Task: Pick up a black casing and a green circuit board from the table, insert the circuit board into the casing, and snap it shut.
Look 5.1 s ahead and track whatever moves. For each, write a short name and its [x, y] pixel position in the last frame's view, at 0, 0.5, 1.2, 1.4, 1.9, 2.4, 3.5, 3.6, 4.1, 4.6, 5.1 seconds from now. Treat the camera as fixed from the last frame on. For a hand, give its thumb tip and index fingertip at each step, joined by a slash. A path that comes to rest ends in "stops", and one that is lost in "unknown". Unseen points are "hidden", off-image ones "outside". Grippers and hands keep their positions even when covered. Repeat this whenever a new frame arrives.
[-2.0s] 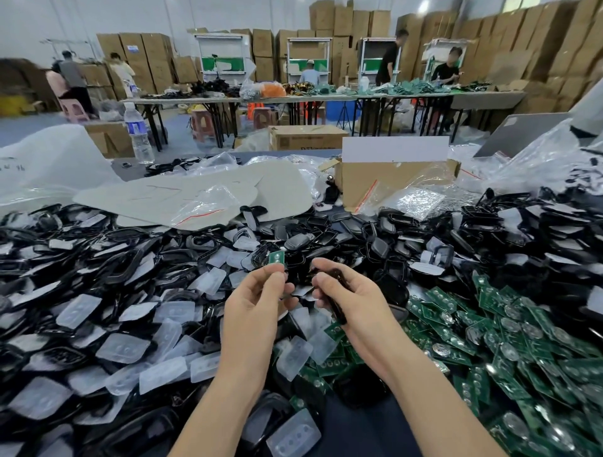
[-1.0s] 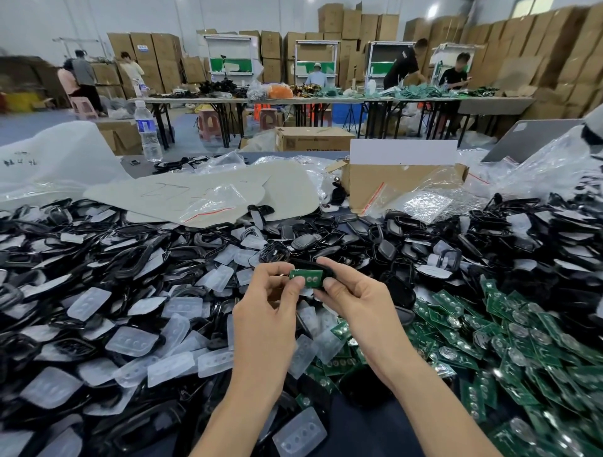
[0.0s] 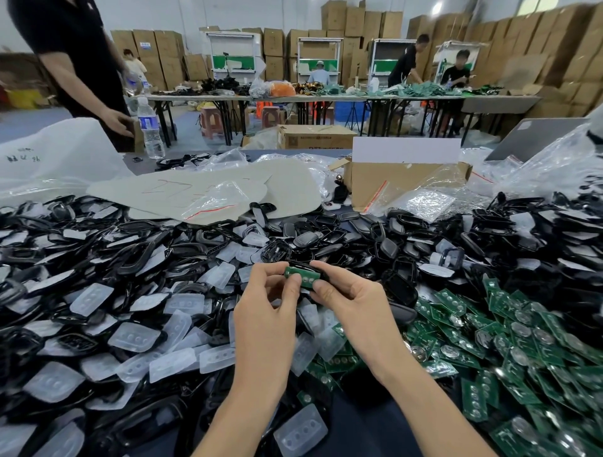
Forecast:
green circuit board: [302, 277] [301, 276] [308, 276] [312, 273] [338, 261] [283, 261] [18, 241] [5, 238] [25, 236] [86, 251] hidden
black remote casing half: [306, 270] [304, 271] [308, 277] [313, 274] [338, 261] [283, 261] [20, 239] [7, 236] [26, 235] [86, 251] [251, 292]
black casing half with grey button pad: hidden hidden hidden hidden hidden hidden hidden hidden outside outside [221, 273]
left hand: [299, 272]/[294, 268] [299, 273]/[289, 271] [300, 278]/[294, 271] [306, 273]/[299, 272] [270, 269]/[270, 263] [168, 343]/[171, 346] outside outside outside outside [225, 272]/[226, 270]
right hand: [313, 283]/[310, 260] [312, 281]/[308, 262] [307, 282]/[307, 268] [314, 274]/[311, 261] [333, 264]/[329, 256] [274, 249]/[260, 247] [0, 231]/outside outside [10, 225]/outside [73, 245]/[68, 238] [233, 260]/[226, 274]

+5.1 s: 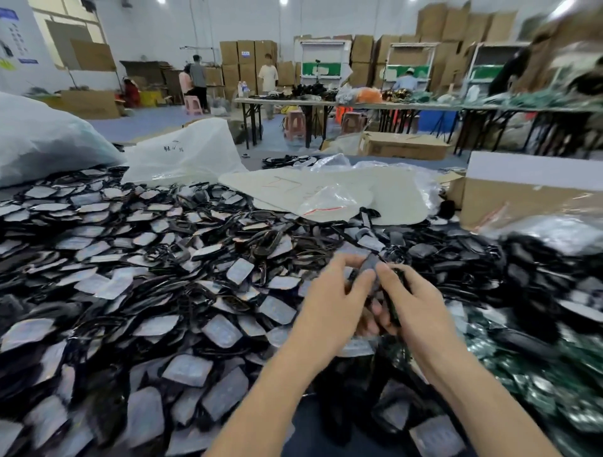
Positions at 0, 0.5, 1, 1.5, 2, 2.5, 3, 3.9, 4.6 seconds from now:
green circuit board: hidden hidden hidden hidden hidden [437, 309] [442, 282] [433, 284] [420, 289]
black remote casing half: [394, 292] [434, 294] [439, 297] [448, 298] [446, 297] [437, 309] [442, 282] [433, 283] [420, 289]
black casing half with grey button pad: [367, 269] [406, 289] [410, 288] [415, 287] [409, 288] [398, 275] [388, 275] [374, 272] [396, 283]
left hand: [371, 269]/[373, 267] [407, 293]/[421, 281] [406, 293]/[424, 276] [405, 290]/[416, 280] [402, 293]/[410, 285] [395, 277]/[400, 276] [384, 269]/[388, 265] [383, 270]/[380, 262] [404, 284]/[409, 284]
right hand: [379, 260]/[370, 271] [417, 273]/[412, 273] [422, 271]/[419, 272] [430, 269]/[426, 271] [425, 270]/[422, 271] [431, 281]/[416, 270] [420, 279]/[428, 262] [422, 283]/[422, 264] [421, 278]/[422, 271]

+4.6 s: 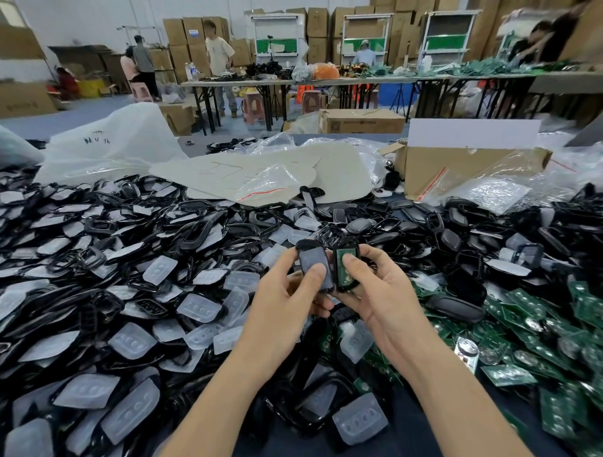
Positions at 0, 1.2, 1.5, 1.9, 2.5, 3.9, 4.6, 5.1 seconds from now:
green circuit board: [346, 267] [333, 269] [329, 265] hidden hidden hidden hidden hidden
black remote casing half: [346, 267] [334, 269] [330, 264] [326, 263] [346, 263] [335, 266] [332, 270] [330, 269]
black casing half with grey button pad: [315, 265] [311, 266] [311, 262] [320, 262] [343, 260] [333, 265] [330, 268] [328, 267]
left hand: [322, 265]/[327, 264] [318, 269]/[312, 254] [315, 270]/[312, 250] [311, 278]/[319, 237] [342, 281]/[342, 263] [328, 274]/[326, 264] [331, 276]/[323, 268] [326, 275]/[317, 272]
right hand: [344, 255]/[347, 248] [332, 262]/[339, 257] [325, 267]/[314, 247] [317, 277]/[316, 249] [344, 254]/[344, 238] [340, 252]/[328, 250] [343, 254]/[327, 261] [341, 251]/[328, 255]

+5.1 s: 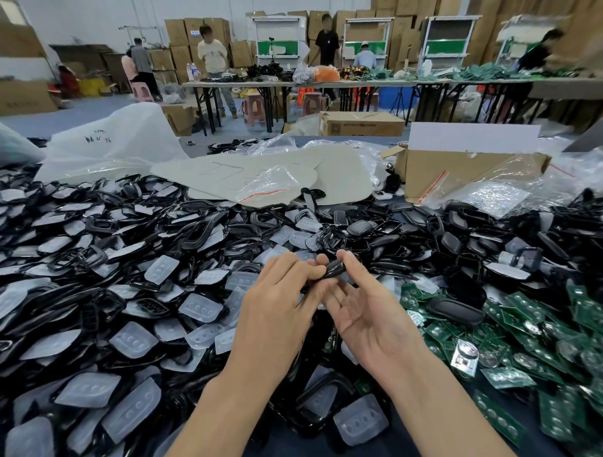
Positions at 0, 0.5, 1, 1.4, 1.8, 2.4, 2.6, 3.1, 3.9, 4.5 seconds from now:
black remote casing half: [332, 270] [340, 261] [333, 266] [331, 269] [330, 267] [325, 267] [324, 269] [326, 260] [332, 267] [334, 270]
black casing half with grey button pad: [330, 269] [338, 259] [333, 263] [330, 266] [329, 264] [324, 265] [323, 266] [325, 257] [331, 265] [333, 268]
left hand: [328, 276]/[319, 273] [324, 268]/[324, 259] [308, 264]/[315, 255] [300, 273]/[311, 265] [313, 263]/[322, 257] [303, 268]/[313, 257] [299, 274]/[310, 258] [311, 263]/[316, 248] [329, 275]/[328, 259] [314, 279]/[326, 259]
right hand: [343, 252]/[331, 256] [336, 271]/[331, 246] [328, 264]/[331, 249] [326, 272]/[323, 261] [332, 264]/[329, 255] [330, 262]/[326, 255] [328, 264]/[324, 256] [355, 248]/[332, 244] [348, 256]/[332, 257] [340, 260]/[335, 266]

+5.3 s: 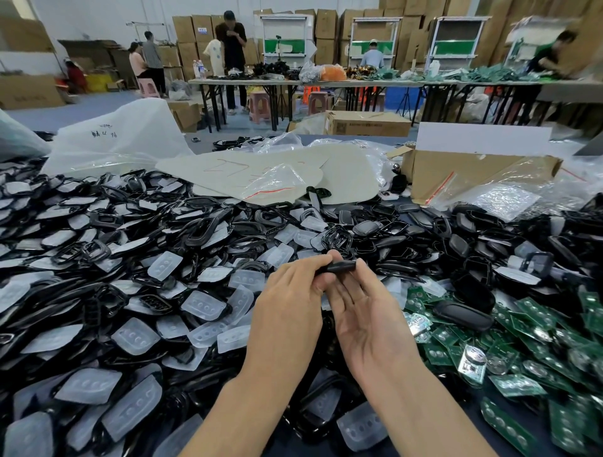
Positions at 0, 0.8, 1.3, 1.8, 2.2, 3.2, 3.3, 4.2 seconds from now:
black remote casing half: [337, 268] [325, 264] [316, 269] [328, 266] [328, 267] [332, 268] [332, 266] [325, 259]
black casing half with grey button pad: [336, 266] [324, 262] [311, 269] [327, 263] [328, 265] [331, 266] [331, 264] [325, 256]
left hand: [322, 274]/[332, 255] [315, 270]/[331, 252] [301, 251]/[304, 246] [309, 269]/[328, 256] [328, 269]/[331, 249] [322, 271]/[332, 254] [328, 269]/[333, 251] [312, 262]/[324, 247]
right hand: [351, 261]/[330, 257] [335, 263]/[335, 258] [313, 282]/[317, 274] [354, 251]/[315, 255] [346, 255]/[322, 242] [346, 259]/[321, 251] [348, 258]/[321, 249] [341, 264]/[321, 243]

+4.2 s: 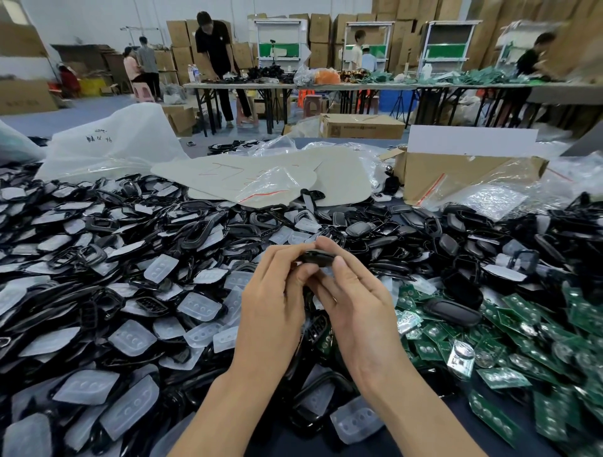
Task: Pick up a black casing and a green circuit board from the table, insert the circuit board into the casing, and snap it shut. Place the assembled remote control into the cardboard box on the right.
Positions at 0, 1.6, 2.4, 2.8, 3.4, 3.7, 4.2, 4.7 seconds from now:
black remote casing half: hidden hidden hidden hidden hidden hidden [423, 289] [455, 295]
green circuit board: hidden hidden hidden hidden hidden hidden [424, 310] [448, 315]

